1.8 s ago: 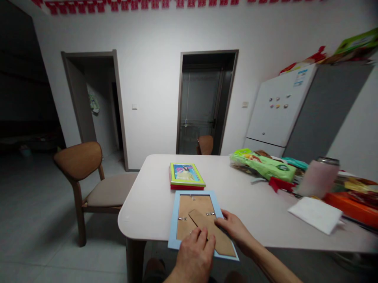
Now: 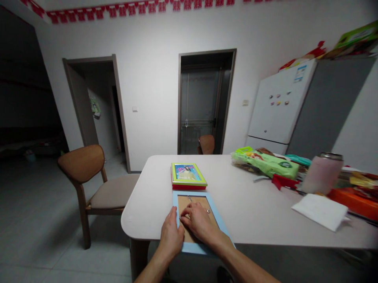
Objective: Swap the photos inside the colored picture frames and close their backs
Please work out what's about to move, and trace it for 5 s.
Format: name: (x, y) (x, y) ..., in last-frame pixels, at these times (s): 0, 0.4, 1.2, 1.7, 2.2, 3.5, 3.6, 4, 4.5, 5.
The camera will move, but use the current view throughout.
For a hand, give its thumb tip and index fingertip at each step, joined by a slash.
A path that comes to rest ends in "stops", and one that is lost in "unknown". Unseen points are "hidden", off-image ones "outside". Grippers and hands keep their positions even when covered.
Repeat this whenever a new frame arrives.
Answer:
light blue picture frame: (200, 221) (196, 221) (200, 222) (204, 223) (200, 219) (212, 219) (214, 220) (213, 219) (212, 220) (210, 221)
brown backing board with stand: (198, 219) (194, 221) (197, 221) (197, 213) (156, 215) (151, 217) stops
pink portrait photo with cream backing paper: hidden hidden hidden hidden (199, 217) (186, 203) (181, 210) (182, 213) (185, 214) (185, 209)
left hand: (179, 226)/(176, 207) (179, 229)/(176, 207) (179, 228)/(175, 209) (182, 219)/(176, 204) (145, 209)/(144, 202) (172, 211)/(171, 197) (164, 217)/(163, 205) (162, 226)/(163, 210) (171, 238)/(177, 216) (177, 223)/(186, 211)
right hand: (183, 216)/(182, 217) (186, 204)/(186, 206) (198, 207)/(198, 205) (204, 216)/(201, 213) (204, 208)/(202, 204) (224, 209)/(224, 200) (226, 210)/(225, 203) (226, 212)/(224, 204) (225, 211)/(222, 203) (218, 210)/(215, 203)

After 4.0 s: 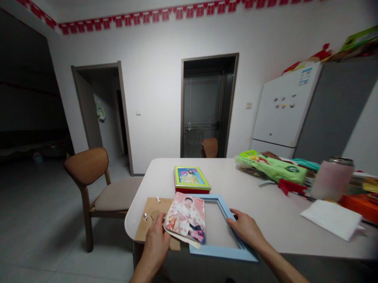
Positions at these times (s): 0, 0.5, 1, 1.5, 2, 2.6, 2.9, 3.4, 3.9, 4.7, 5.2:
light blue picture frame: (217, 225) (216, 225) (215, 226) (214, 226) (214, 226) (214, 226) (211, 224) (209, 225) (211, 225) (211, 225) (204, 222)
brown backing board with stand: (154, 220) (154, 220) (154, 220) (154, 220) (154, 220) (154, 220) (154, 220) (154, 220) (157, 221) (210, 224) (204, 220)
pink portrait photo with cream backing paper: (186, 218) (189, 219) (189, 213) (202, 205) (213, 219) (212, 221) (209, 222) (208, 222) (209, 220) hidden hidden
left hand: (166, 230)/(167, 214) (174, 242)/(181, 220) (181, 227)/(189, 216) (192, 211)/(190, 206) (205, 250)/(199, 227) (209, 263)/(202, 232) (212, 263)/(210, 239) (207, 266)/(209, 244) (155, 250)/(159, 222) (207, 247)/(206, 231) (209, 252)/(203, 235)
right hand: (230, 217)/(229, 209) (230, 216)/(227, 208) (223, 215)/(219, 208) (214, 206)/(210, 203) (220, 209)/(211, 205) (225, 211)/(218, 206) (221, 213)/(219, 214) (221, 217)/(218, 215) (191, 223)/(188, 213) (231, 238)/(221, 227) (222, 238)/(214, 227)

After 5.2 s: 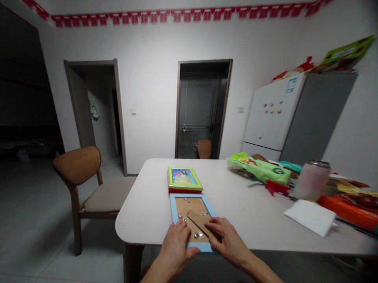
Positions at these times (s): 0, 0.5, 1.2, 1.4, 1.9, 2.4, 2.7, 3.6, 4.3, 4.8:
light blue picture frame: (195, 222) (195, 222) (194, 221) (195, 222) (195, 222) (192, 224) (195, 230) (206, 207) (247, 211) (243, 210)
brown backing board with stand: (194, 219) (194, 220) (194, 219) (194, 220) (193, 220) (191, 220) (194, 229) (204, 205) hidden hidden
left hand: (199, 251)/(194, 235) (198, 258)/(193, 234) (196, 258)/(190, 228) (196, 258)/(190, 229) (195, 260)/(191, 236) (194, 262)/(190, 235) (196, 275)/(191, 240) (209, 237)/(206, 221) (236, 234)/(233, 217) (219, 226)/(213, 211)
right hand: (212, 237)/(205, 226) (210, 216)/(204, 213) (206, 235)/(196, 229) (204, 243)/(194, 241) (194, 226)/(184, 222) (185, 223)/(181, 224) (189, 203)/(189, 206) (222, 217)/(214, 215) (260, 209)/(253, 207) (228, 195)/(226, 192)

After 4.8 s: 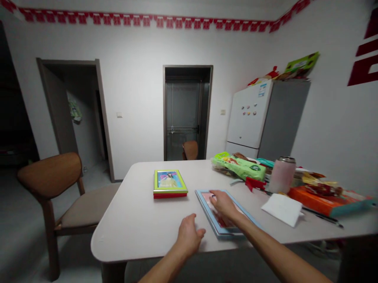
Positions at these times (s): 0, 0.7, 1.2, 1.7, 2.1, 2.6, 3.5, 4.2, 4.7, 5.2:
lime green picture frame: (169, 181) (169, 200) (171, 227) (173, 236) (173, 235) (171, 234) (169, 233) (171, 235) stops
brown backing board with stand: hidden hidden (169, 226) (171, 234) (172, 233) stops
blue photo of woman in yellow dress with cream backing paper: (169, 180) (169, 199) hidden hidden hidden hidden hidden hidden hidden hidden
left hand: (202, 231)/(196, 215) (160, 202)/(160, 198) (182, 258)/(188, 235) (193, 266)/(197, 249) (171, 281)/(166, 249) (166, 278)/(163, 241) (165, 280)/(164, 246) outside/(166, 243) outside/(167, 244) (168, 282)/(166, 251)
right hand: (211, 197)/(209, 193) (170, 219)/(168, 207) (188, 215)/(179, 209) (192, 230)/(187, 225) (187, 225)/(184, 221) (183, 220)/(180, 217) (154, 229)/(153, 230) (165, 208)/(165, 211) (165, 210)/(164, 212) (175, 234)/(173, 230)

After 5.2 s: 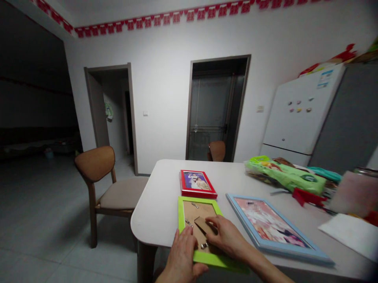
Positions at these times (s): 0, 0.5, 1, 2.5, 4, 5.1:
lime green picture frame: (206, 231) (208, 232) (208, 232) (215, 231) stops
brown backing board with stand: (204, 227) (182, 215) (161, 221) (156, 220) (156, 220) (162, 223)
blue photo of woman in yellow dress with cream backing paper: hidden hidden (206, 227) (182, 223) (217, 220) (214, 224)
left hand: (203, 273)/(200, 245) (168, 215)/(166, 206) (147, 221)/(146, 212) (162, 233)/(163, 221) (194, 225)/(189, 210) (159, 250)/(160, 223)
right hand: (208, 230)/(206, 227) (191, 216)/(189, 208) (220, 224)/(218, 216) (231, 225)/(228, 216) (228, 212)/(219, 204) (194, 218)/(193, 211)

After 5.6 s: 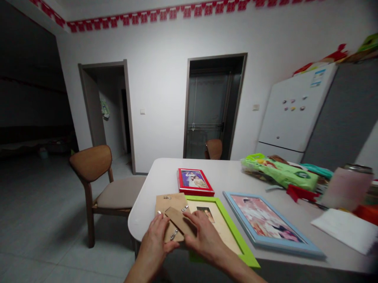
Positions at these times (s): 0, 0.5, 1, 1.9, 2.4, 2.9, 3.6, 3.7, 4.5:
lime green picture frame: (214, 228) (211, 228) (210, 227) (207, 226) (206, 227) (204, 229) (209, 229) (211, 229) (284, 205)
brown backing board with stand: (173, 218) (210, 226) (209, 225) (206, 224) (205, 223) (203, 226) (209, 227) (211, 227) hidden
blue photo of woman in yellow dress with cream backing paper: (213, 224) hidden hidden hidden hidden hidden hidden hidden (271, 201)
left hand: (172, 243)/(169, 219) (211, 250)/(208, 239) (212, 267)/(204, 243) (205, 264)/(198, 232) (204, 264)/(199, 236) (204, 269)/(198, 239) (208, 274)/(206, 244) (205, 269)/(207, 241) (256, 212)/(240, 195)
right hand: (188, 235)/(182, 214) (229, 243)/(220, 230) (220, 220)/(215, 217) (216, 252)/(206, 251) (196, 226)/(189, 224) (194, 207)/(192, 206) (209, 199)/(208, 203) (219, 202)/(215, 204) unknown

